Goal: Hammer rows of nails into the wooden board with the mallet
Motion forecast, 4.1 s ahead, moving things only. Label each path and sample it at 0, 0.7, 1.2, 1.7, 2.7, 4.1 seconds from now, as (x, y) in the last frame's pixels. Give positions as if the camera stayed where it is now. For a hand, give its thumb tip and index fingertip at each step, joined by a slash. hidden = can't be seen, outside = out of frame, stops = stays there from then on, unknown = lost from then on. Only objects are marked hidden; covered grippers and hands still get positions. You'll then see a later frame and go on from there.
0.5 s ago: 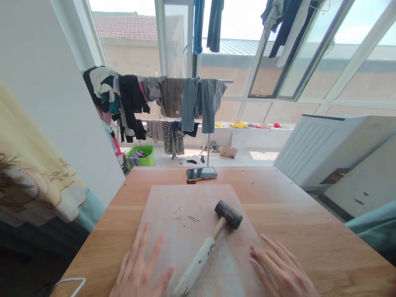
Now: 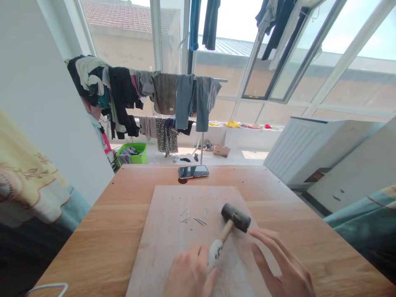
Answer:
rubber mallet with white handle: (220, 243) (134, 206) (134, 205) (135, 205) (144, 214) (136, 216)
left hand: (212, 273)/(212, 263) (134, 214)/(133, 221) (134, 215)/(133, 219) (134, 216)/(134, 219) (136, 227)/(139, 225) (133, 229)/(135, 226)
right hand: (258, 249)/(250, 239) (175, 209)/(176, 207) (169, 198)/(169, 192) (168, 198)/(168, 193) (171, 193)/(171, 187) (178, 193)/(177, 188)

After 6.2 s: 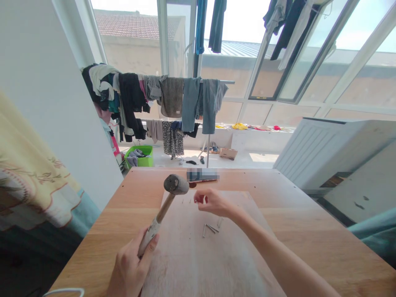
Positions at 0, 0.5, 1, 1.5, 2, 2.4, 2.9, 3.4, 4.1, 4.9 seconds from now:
rubber mallet with white handle: (157, 222) (160, 223) (174, 219) (169, 220) (162, 219) (164, 220) (163, 220) (176, 218) (182, 218) (177, 219)
small metal nail: hidden hidden hidden hidden (198, 217) (205, 200) stops
left hand: (156, 236)/(155, 232) (157, 237)/(157, 230) (167, 232)/(170, 229) (166, 232)/(165, 227) (162, 232)/(160, 228) (164, 234)/(162, 229) (163, 233)/(162, 228) (172, 231)/(172, 226) (177, 230)/(178, 227) (174, 232)/(173, 227)
right hand: (193, 208)/(192, 204) (193, 202)/(192, 197) (194, 199)/(194, 194) (201, 203)/(199, 197) (202, 219)/(200, 221) (201, 199)/(200, 193) (200, 200)/(199, 195) (202, 198)/(202, 193) (202, 197)/(201, 191) (221, 232)/(212, 229)

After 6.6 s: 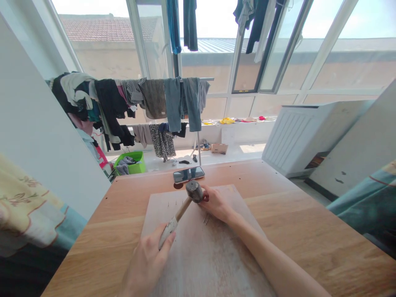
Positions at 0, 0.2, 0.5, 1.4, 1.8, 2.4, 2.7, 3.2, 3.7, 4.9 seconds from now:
rubber mallet with white handle: (175, 220) (175, 220) (165, 220) (167, 221) (169, 221) (180, 218) (186, 219) (171, 223) (174, 223) (190, 216)
small metal nail: hidden hidden hidden (211, 239) (211, 239) (211, 239) (211, 239) (211, 239) (215, 197) (215, 200)
left hand: (171, 231)/(173, 231) (170, 232)/(173, 232) (163, 233)/(164, 230) (164, 235)/(164, 228) (165, 236)/(166, 230) (175, 230)/(178, 229) (180, 232)/(182, 230) (171, 236)/(171, 231) (172, 237)/(172, 230) (188, 226)/(189, 231)
right hand: (194, 198)/(194, 192) (196, 200)/(194, 189) (210, 212)/(203, 210) (205, 198)/(208, 198) (204, 199)/(202, 197) (204, 200)/(204, 197) (202, 198)/(204, 197) (215, 229)/(205, 220) (211, 196)/(211, 194) (218, 201)/(212, 189)

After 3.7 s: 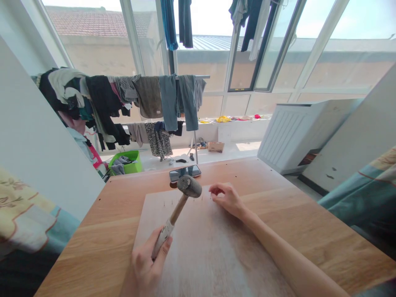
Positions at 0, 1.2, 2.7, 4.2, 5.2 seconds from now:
rubber mallet with white handle: (171, 223) (187, 215) (159, 228) (193, 237) (207, 263)
wooden board: (198, 237) (198, 237) (198, 237) (198, 237) (239, 232)
small metal nail: hidden hidden (220, 196) (219, 195) (249, 190)
left hand: (168, 237)/(168, 231) (184, 226)/(185, 230) (155, 243)/(156, 233) (181, 258)/(187, 241) (195, 270)/(190, 248)
right hand: (208, 195)/(207, 192) (214, 199)/(208, 188) (222, 197)/(215, 196) (221, 197)/(216, 187) (289, 234)/(281, 224)

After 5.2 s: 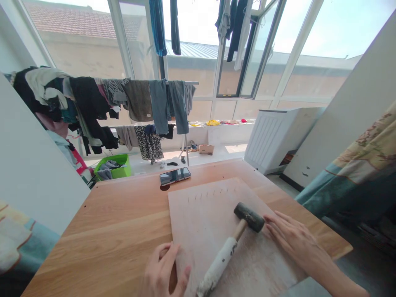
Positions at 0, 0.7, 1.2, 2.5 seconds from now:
wooden board: (226, 229) (265, 219) (194, 238) (187, 241)
left hand: (184, 269)/(180, 248) (241, 267)/(237, 244) unknown
right hand: (268, 227)/(261, 218) (300, 208)/(299, 204) (244, 218)/(240, 210) (186, 196)/(187, 195)

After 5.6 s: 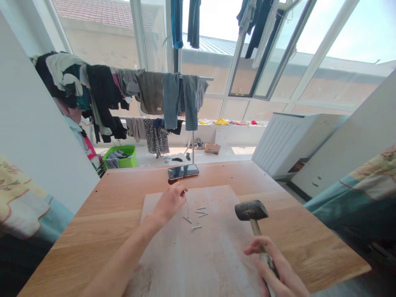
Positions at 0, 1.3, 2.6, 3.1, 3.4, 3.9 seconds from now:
rubber mallet with white handle: (261, 243) (189, 222) (207, 216) (207, 215) (204, 215) (202, 218)
left hand: (181, 196)/(187, 195) (165, 207)/(167, 200) (173, 207)/(176, 211) (169, 202)/(172, 209) (173, 202)/(179, 196) (173, 204)/(175, 198)
right hand: (250, 254)/(248, 251) (182, 215)/(177, 204) (198, 202)/(196, 199) (198, 201)/(198, 205) (196, 202)/(194, 198) (193, 208)/(189, 199)

